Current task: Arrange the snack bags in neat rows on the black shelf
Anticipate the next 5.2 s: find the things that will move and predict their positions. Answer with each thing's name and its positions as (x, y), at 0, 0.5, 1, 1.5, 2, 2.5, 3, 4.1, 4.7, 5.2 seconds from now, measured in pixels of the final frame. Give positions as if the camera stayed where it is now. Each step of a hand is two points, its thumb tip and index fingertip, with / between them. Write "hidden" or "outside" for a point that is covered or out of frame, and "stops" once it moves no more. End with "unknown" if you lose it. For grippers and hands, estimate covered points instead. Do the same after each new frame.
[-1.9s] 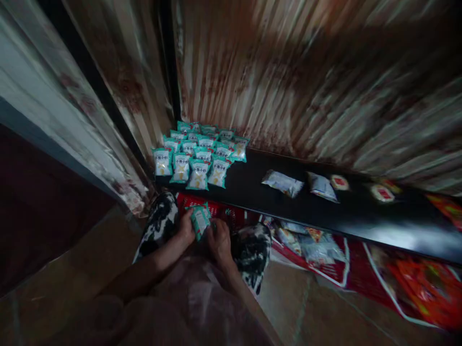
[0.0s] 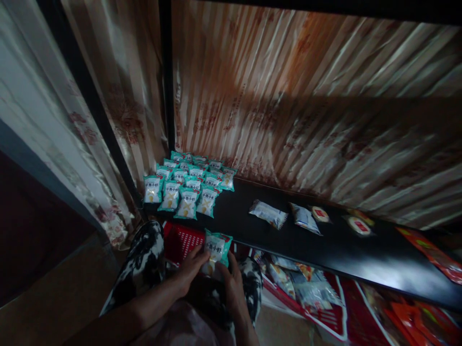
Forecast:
teal and white snack bag: (216, 253) (215, 248) (228, 237) (233, 221) (237, 209) (237, 198) (236, 189) (232, 182) stops
left hand: (211, 252)/(207, 246) (213, 244)/(207, 240) (221, 241)/(218, 233) (225, 229)/(222, 219) (229, 224)/(227, 210) (231, 211)/(230, 204) (233, 200)/(230, 196) (231, 195)/(228, 191) stops
right hand: (221, 262)/(221, 248) (221, 254)/(217, 246) (232, 243)/(231, 237) (234, 229)/(233, 226) (237, 217)/(237, 217) (236, 205)/(241, 204) (236, 195)/(241, 194) (233, 187)/(235, 185) (231, 188)/(235, 184) (231, 190)/(239, 187)

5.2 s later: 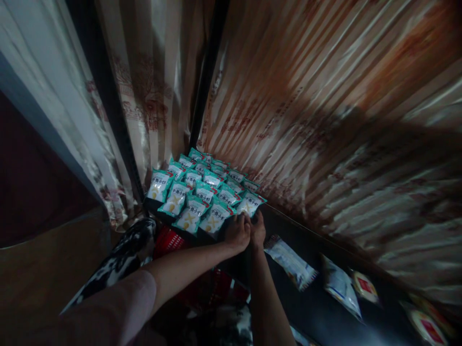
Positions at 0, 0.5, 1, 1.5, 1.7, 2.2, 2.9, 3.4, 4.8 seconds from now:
left hand: (246, 225)/(244, 215) (245, 247)/(252, 236) (201, 240)/(207, 223) (188, 233)/(191, 215) (188, 233)/(189, 214) (189, 226)/(188, 205) (167, 190)/(160, 174) (165, 184)/(157, 171) (183, 236)/(187, 217)
right hand: (247, 213)/(258, 211) (252, 224)/(256, 221) (227, 234)/(229, 225) (210, 239)/(213, 230) (209, 239)/(215, 230) (207, 229)/(229, 224) (202, 224)/(226, 222) (202, 223)/(226, 222) (191, 234)/(195, 226)

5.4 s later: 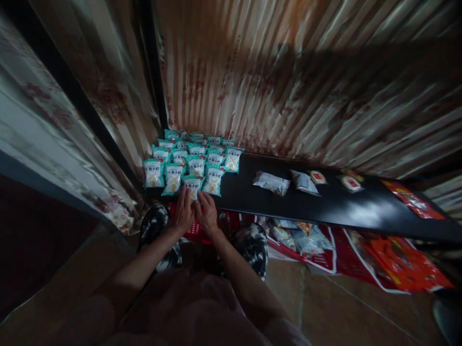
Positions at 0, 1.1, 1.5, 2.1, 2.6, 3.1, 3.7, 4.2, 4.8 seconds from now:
flat teal and white snack bag: hidden hidden hidden hidden hidden (224, 218) (218, 219) (213, 217) (208, 232)
left hand: (195, 205)/(190, 189) (193, 196)/(194, 183) (195, 196)/(195, 183) (198, 201)/(196, 187) (203, 232)/(211, 221) (210, 237)/(215, 231) (207, 234)/(212, 231) (207, 222)/(210, 222) (204, 214)/(202, 217)
right hand: (198, 201)/(198, 192) (199, 196)/(199, 184) (206, 197)/(203, 187) (214, 206)/(210, 196) (212, 226)/(210, 221) (212, 227)/(215, 223) (211, 227)/(213, 224) unknown

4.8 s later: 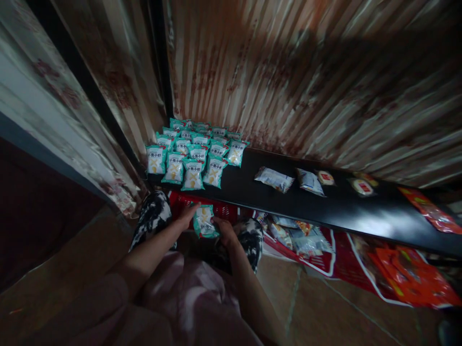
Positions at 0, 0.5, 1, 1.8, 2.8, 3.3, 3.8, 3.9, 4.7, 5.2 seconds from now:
flat teal and white snack bag: (205, 221) (209, 222) (217, 209) (229, 208) (221, 205) (225, 207) (226, 207) (225, 208) (220, 213) (222, 214)
left hand: (202, 204)/(200, 207) (201, 206)/(196, 208) (203, 205)/(200, 206) (207, 207)/(206, 205) (211, 207)/(211, 209) (214, 210)/(211, 208) (218, 210)/(221, 212) (220, 208)/(224, 210) (221, 210)/(222, 212) (226, 212)/(224, 212)
right hand: (212, 216)/(211, 221) (222, 215)/(219, 216) (243, 213)/(228, 212) (231, 215)/(229, 211) (224, 216)/(221, 212) (227, 218)/(226, 214) (224, 219)/(229, 214) (222, 220)/(230, 213) (232, 218)/(231, 212) (235, 216)/(233, 217)

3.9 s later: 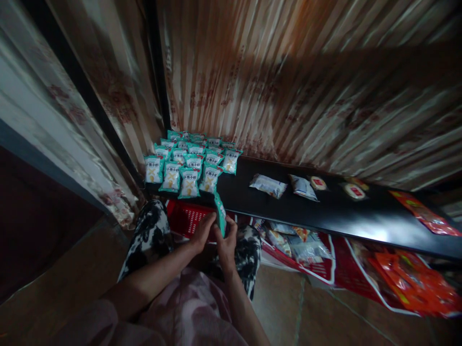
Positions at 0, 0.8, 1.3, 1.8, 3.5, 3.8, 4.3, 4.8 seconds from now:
flat teal and white snack bag: (220, 214) (216, 220) (218, 221) (219, 223) (236, 200) (237, 195) (239, 188) (241, 183)
left hand: (215, 215)/(219, 216) (216, 216)/(217, 219) (220, 218)/(220, 219) (218, 213)/(220, 217) (225, 204)/(223, 203) (222, 203)/(220, 194) (229, 198)/(226, 188) (231, 199)/(228, 184)
right hand: (217, 226)/(226, 219) (227, 224)/(226, 219) (230, 222)/(228, 224) (233, 223)/(231, 222) (238, 210)/(236, 210) (240, 204)/(238, 207) (243, 197)/(241, 198) (243, 191)/(241, 196)

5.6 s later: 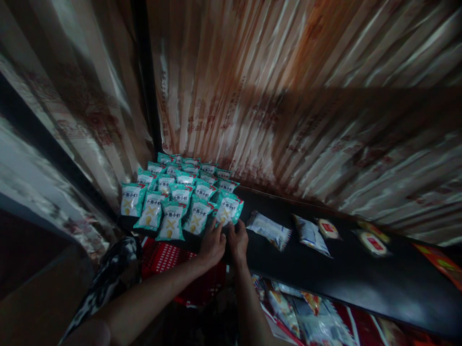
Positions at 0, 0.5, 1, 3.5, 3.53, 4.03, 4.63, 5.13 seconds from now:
left hand: (222, 236)/(224, 222) (223, 233)/(224, 219) (224, 231)/(223, 217) (212, 276)/(224, 264) (212, 278)/(223, 265) (205, 283)/(217, 272) (160, 290)/(168, 288) (164, 238)/(164, 222)
right hand: (232, 222)/(233, 219) (232, 217)/(233, 214) (230, 213)/(231, 210) unknown

